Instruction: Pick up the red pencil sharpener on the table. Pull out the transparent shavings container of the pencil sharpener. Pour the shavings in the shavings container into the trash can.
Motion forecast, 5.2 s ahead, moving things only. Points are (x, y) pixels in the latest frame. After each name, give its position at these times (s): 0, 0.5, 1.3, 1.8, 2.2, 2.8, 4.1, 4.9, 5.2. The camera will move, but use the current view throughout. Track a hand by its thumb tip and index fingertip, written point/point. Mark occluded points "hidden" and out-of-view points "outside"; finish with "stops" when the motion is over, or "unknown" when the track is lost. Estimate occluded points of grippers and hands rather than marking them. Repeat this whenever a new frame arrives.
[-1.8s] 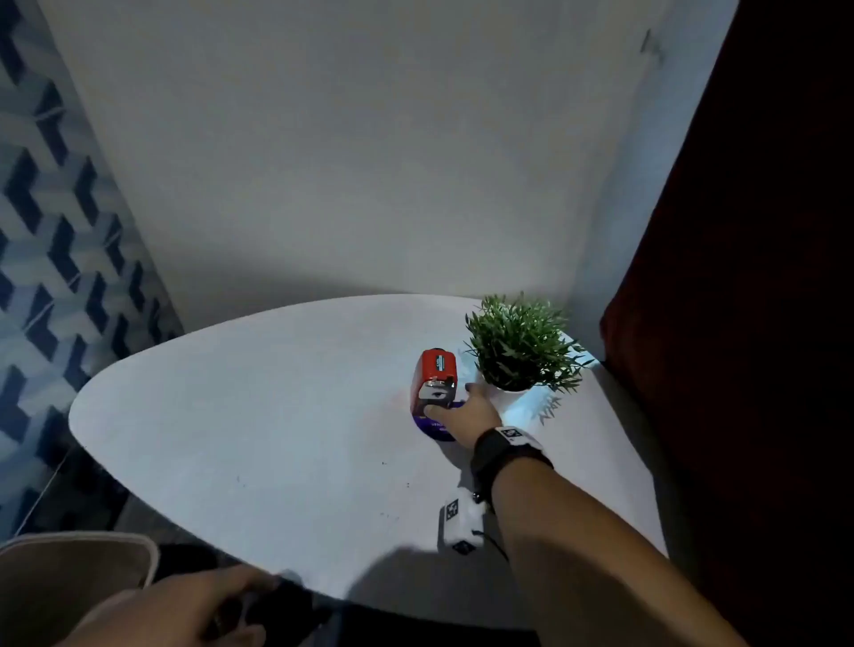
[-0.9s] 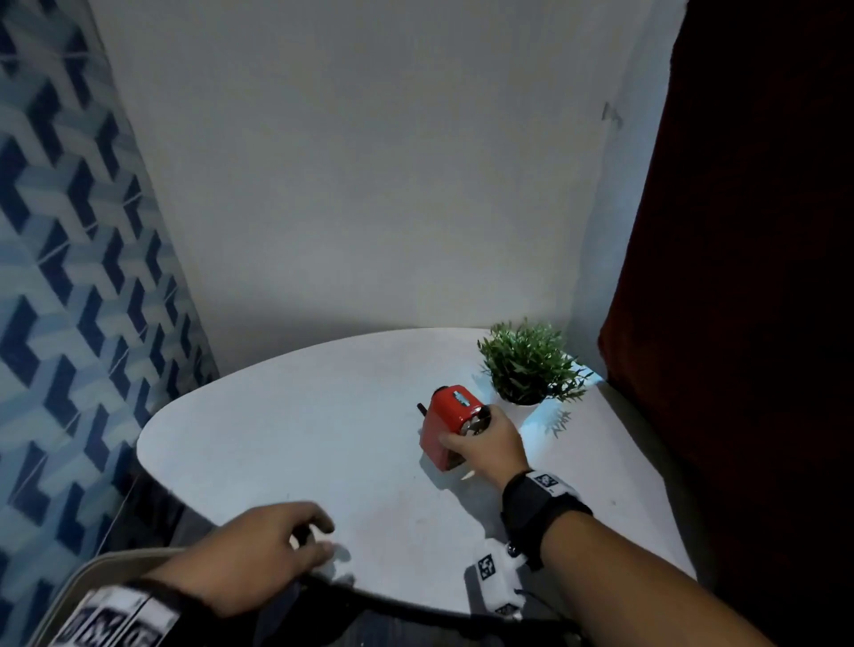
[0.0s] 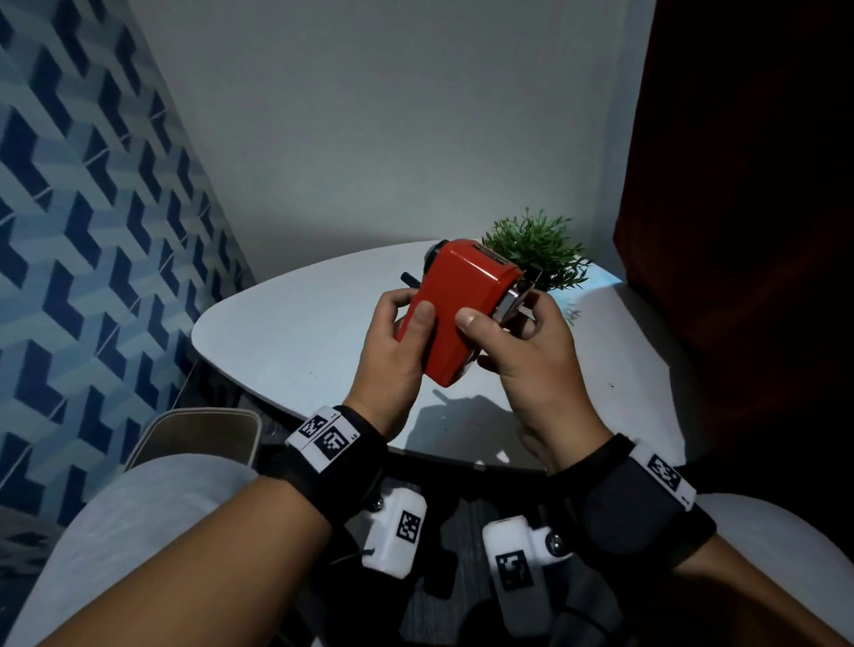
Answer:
red pencil sharpener: (458, 307) (412, 289) (397, 290) (331, 271) (397, 282) (412, 346) (416, 373) stops
transparent shavings container: hidden (430, 325) (433, 333) (450, 326) (414, 348) (445, 387) (462, 390) (298, 312) hidden
left hand: (438, 300)/(429, 305) (379, 275)/(381, 308) (353, 277)/(376, 300) (289, 263)/(319, 271) (377, 289)/(372, 304) (417, 390)/(419, 342) (408, 400)/(395, 403) (285, 347)/(280, 290) unknown
right hand: (460, 319)/(484, 296) (411, 351)/(431, 315) (415, 359)/(436, 332) (443, 359)/(462, 324) (420, 387)/(425, 337) (458, 412)/(446, 362) (461, 419)/(469, 379) (442, 445)/(432, 355) unknown

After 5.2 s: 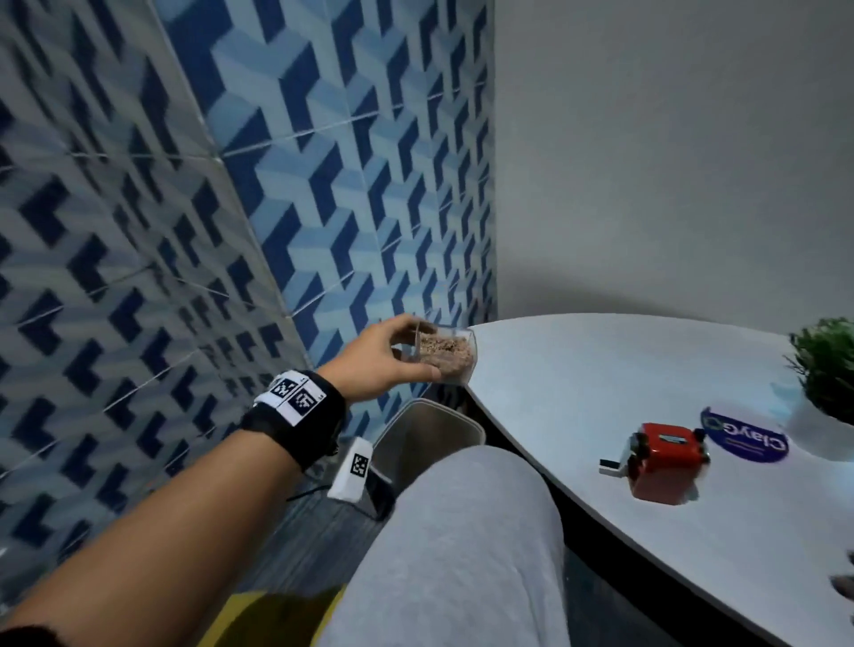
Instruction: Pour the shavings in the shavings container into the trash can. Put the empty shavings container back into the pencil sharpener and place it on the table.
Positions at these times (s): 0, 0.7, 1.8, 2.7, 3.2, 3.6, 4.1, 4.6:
transparent shavings container: hidden hidden hidden hidden hidden (411, 422) (539, 329) (835, 477)

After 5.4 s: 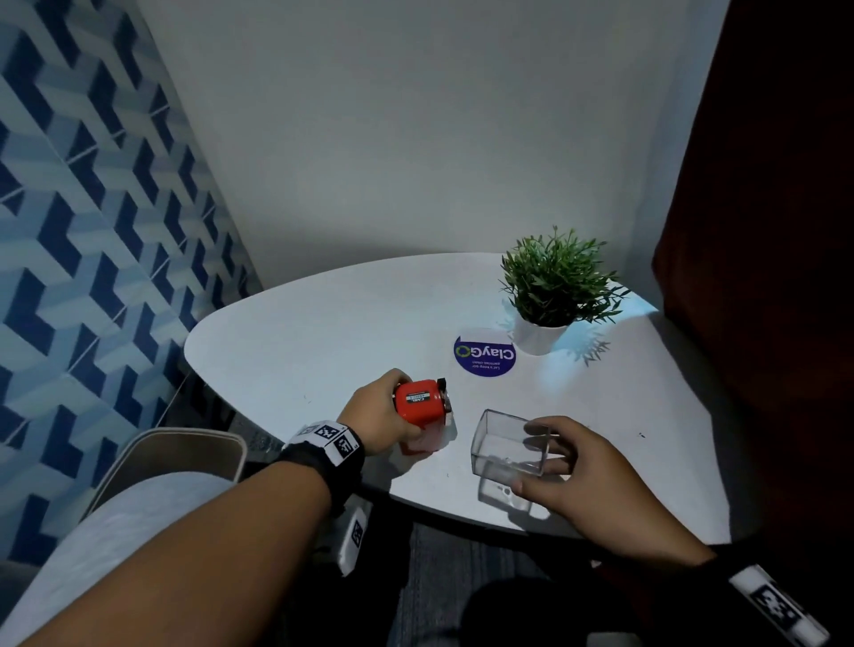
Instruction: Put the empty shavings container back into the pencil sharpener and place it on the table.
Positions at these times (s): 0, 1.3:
red pencil sharpener: (422, 411) (429, 431)
transparent shavings container: (508, 447) (489, 448)
left hand: (421, 438)/(415, 393) (421, 465)/(426, 388)
right hand: (512, 492)/(519, 436) (477, 486)/(493, 393)

